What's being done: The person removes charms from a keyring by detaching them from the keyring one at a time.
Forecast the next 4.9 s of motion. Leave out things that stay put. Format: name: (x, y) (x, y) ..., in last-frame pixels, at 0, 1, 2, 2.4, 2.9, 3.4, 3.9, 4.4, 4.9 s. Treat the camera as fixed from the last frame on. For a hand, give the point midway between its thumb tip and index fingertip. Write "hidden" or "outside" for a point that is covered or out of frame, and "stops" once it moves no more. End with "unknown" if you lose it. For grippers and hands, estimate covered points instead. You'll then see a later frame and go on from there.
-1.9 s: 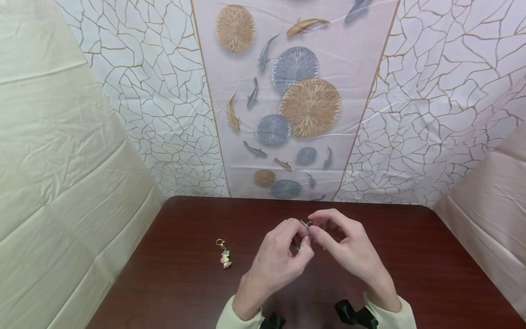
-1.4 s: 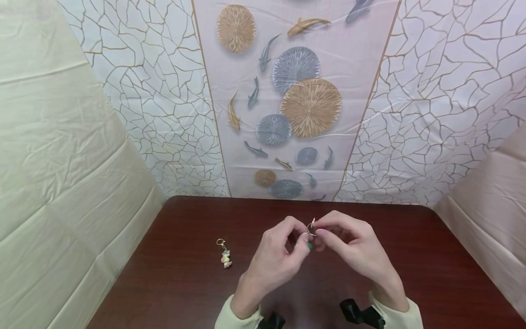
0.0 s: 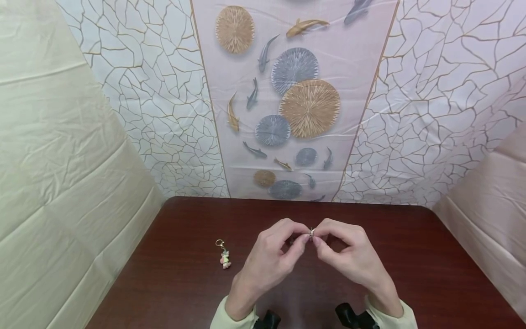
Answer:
metal keyring with key: (312, 233) (302, 239) (304, 229) (305, 230) (306, 232) (309, 235) (313, 234) (311, 233) (307, 231)
right hand: (318, 241) (312, 245) (310, 234) (311, 235) (313, 229) (315, 232) (321, 229) (317, 228) (311, 225)

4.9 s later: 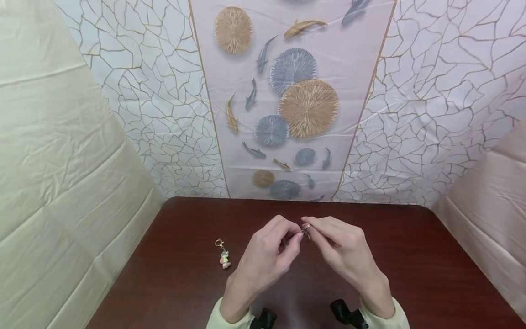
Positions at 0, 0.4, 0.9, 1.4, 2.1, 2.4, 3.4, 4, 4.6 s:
metal keyring with key: (306, 230) (304, 232) (304, 232) (301, 230) (302, 236) (304, 232) (315, 227) (319, 234) (334, 243)
small green charm: hidden hidden hidden hidden hidden hidden (285, 244) (266, 241) (253, 246)
left hand: (305, 235) (303, 234) (302, 233) (303, 233) (304, 234) (304, 233) (293, 233) (274, 229) (262, 235)
right hand: (310, 224) (309, 221) (314, 226) (307, 224) (308, 225) (312, 226) (323, 221) (327, 228) (340, 237)

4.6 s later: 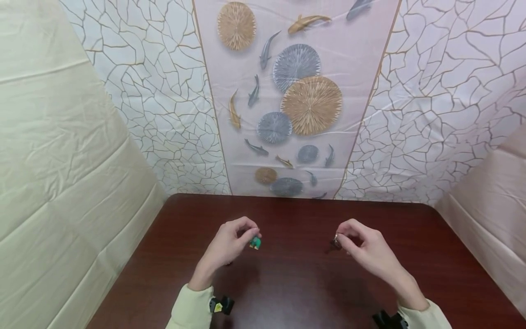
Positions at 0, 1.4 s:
metal keyring with key: (336, 241) (370, 267)
small green charm: (256, 243) (246, 255)
left hand: (264, 232) (254, 243)
right hand: (342, 235) (371, 254)

